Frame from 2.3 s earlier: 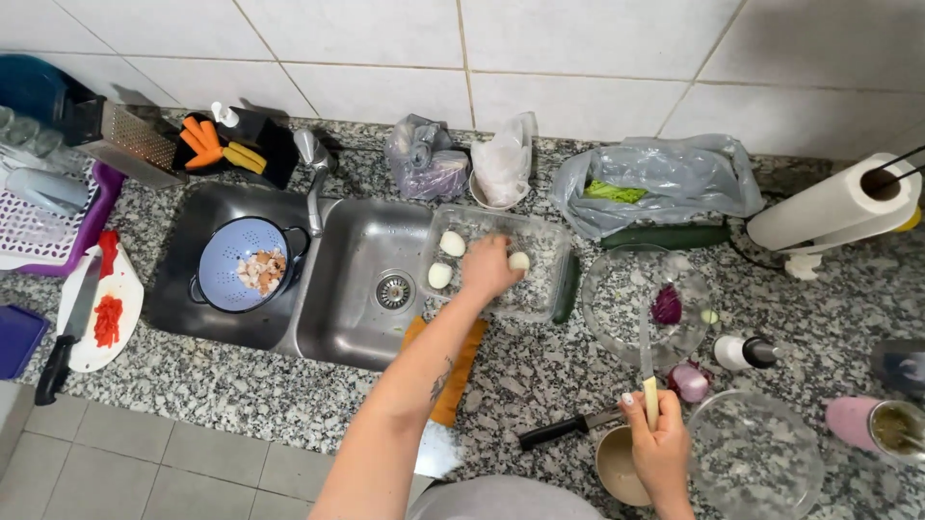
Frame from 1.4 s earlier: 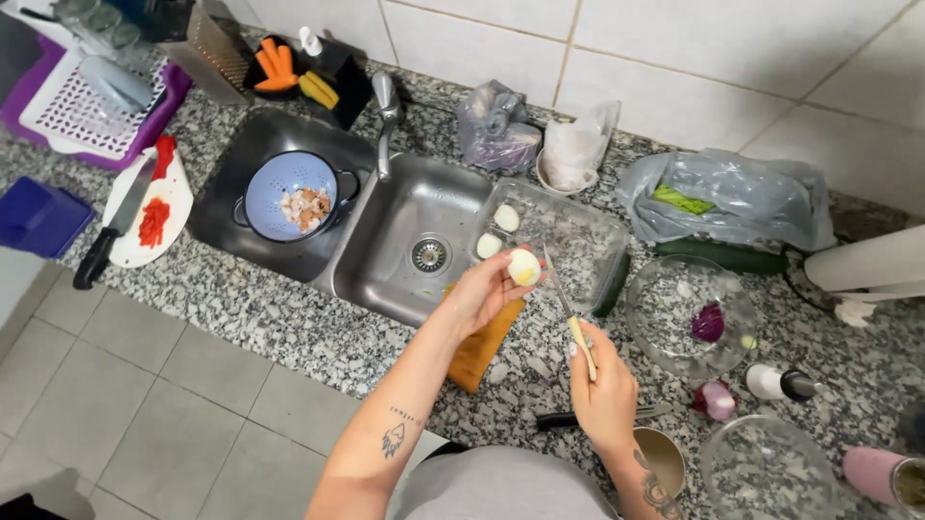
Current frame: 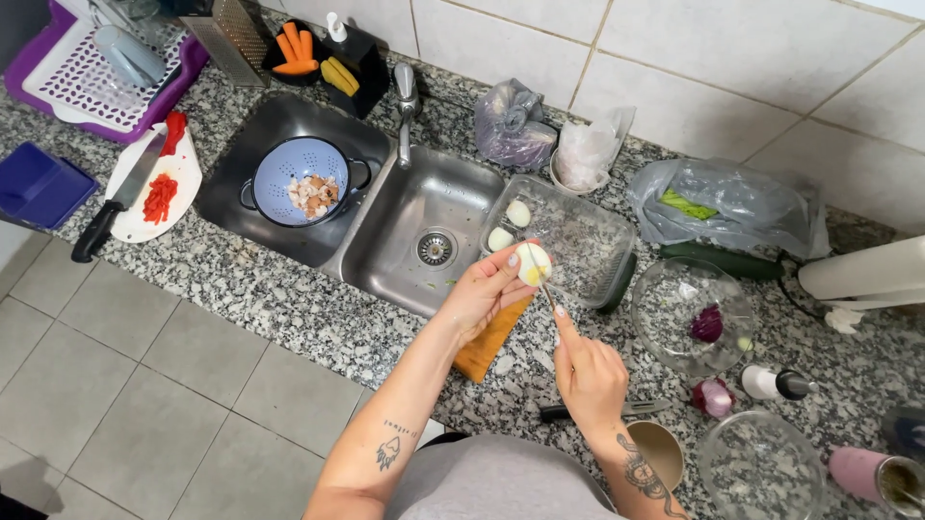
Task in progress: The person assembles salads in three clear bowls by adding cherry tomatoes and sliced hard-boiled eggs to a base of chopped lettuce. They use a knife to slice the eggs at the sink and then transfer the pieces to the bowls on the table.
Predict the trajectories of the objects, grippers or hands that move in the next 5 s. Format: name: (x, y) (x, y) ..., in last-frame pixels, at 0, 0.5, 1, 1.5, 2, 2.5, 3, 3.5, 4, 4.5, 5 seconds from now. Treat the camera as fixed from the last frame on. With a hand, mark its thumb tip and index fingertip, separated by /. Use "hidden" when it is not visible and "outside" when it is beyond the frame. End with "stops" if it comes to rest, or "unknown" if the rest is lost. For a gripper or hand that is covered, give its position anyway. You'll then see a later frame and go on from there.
small knife with cream handle: (548, 293) (546, 293) (547, 296) (545, 297) (540, 294) (566, 287) outside outside outside outside outside
hard-boiled egg half: (539, 261) (540, 263) (537, 262) (538, 265) (529, 267) (495, 281) (328, 502) outside outside outside outside
hard-boiled egg half: (526, 266) (527, 267) (523, 266) (525, 270) (512, 275) (473, 301) outside outside outside outside outside
left hand: (521, 265)/(535, 244) (521, 265)/(536, 247) (522, 264)/(534, 240) (521, 264)/(534, 245) (503, 253)/(525, 249) (461, 277)/(484, 271) outside outside outside outside outside
right hand: (564, 338)/(562, 314) (562, 339)/(559, 312) (561, 339)/(558, 313) (560, 338)/(555, 310) (552, 331)/(543, 305) (579, 321)/(565, 329) outside outside outside outside outside

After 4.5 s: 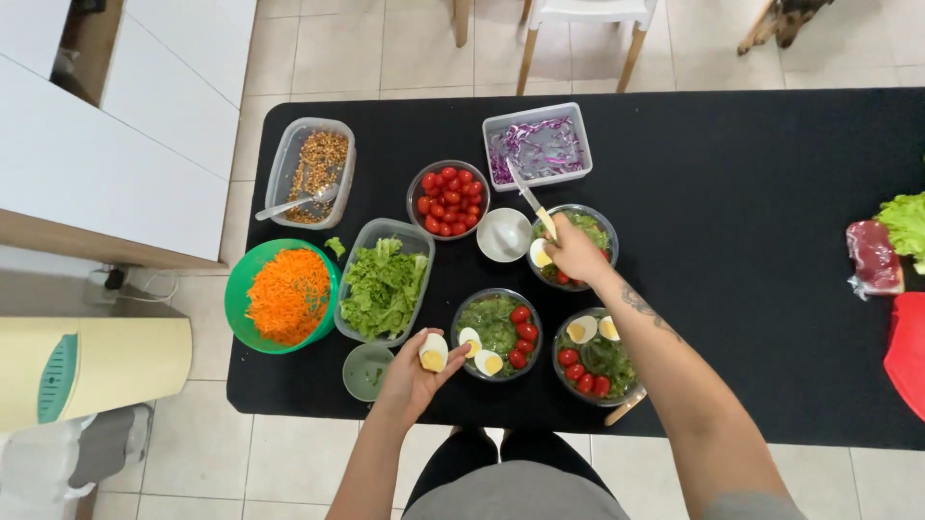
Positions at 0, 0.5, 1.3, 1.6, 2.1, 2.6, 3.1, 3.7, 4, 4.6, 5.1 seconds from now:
small knife with cream handle: (532, 199) (541, 183) (588, 168) (586, 172) (533, 179) (547, 174) (549, 172) (552, 199) (556, 199) (568, 177) (579, 170)
hard-boiled egg half: (434, 352) (452, 315) (556, 213) (566, 215) (549, 225) (549, 225) (549, 224) (549, 227) stops
left hand: (425, 330)/(439, 335) (445, 289)/(460, 293) (543, 163)/(551, 193) (527, 210)/(526, 210) (533, 226)/(535, 222) (531, 221)/(529, 223) (526, 233)/(526, 232) (530, 238)/(528, 239) (531, 245)/(529, 246) (536, 232)/(537, 229) (524, 233)/(528, 223)
right hand: (547, 244)/(552, 237) (546, 239)/(559, 226) (557, 209)/(580, 192) (566, 212)/(584, 196) (548, 224)/(557, 208) (558, 220)/(567, 207) (558, 216)/(566, 205) (552, 246)/(564, 233) (555, 247)/(566, 237) (563, 220)/(575, 215) (568, 216)/(584, 210)

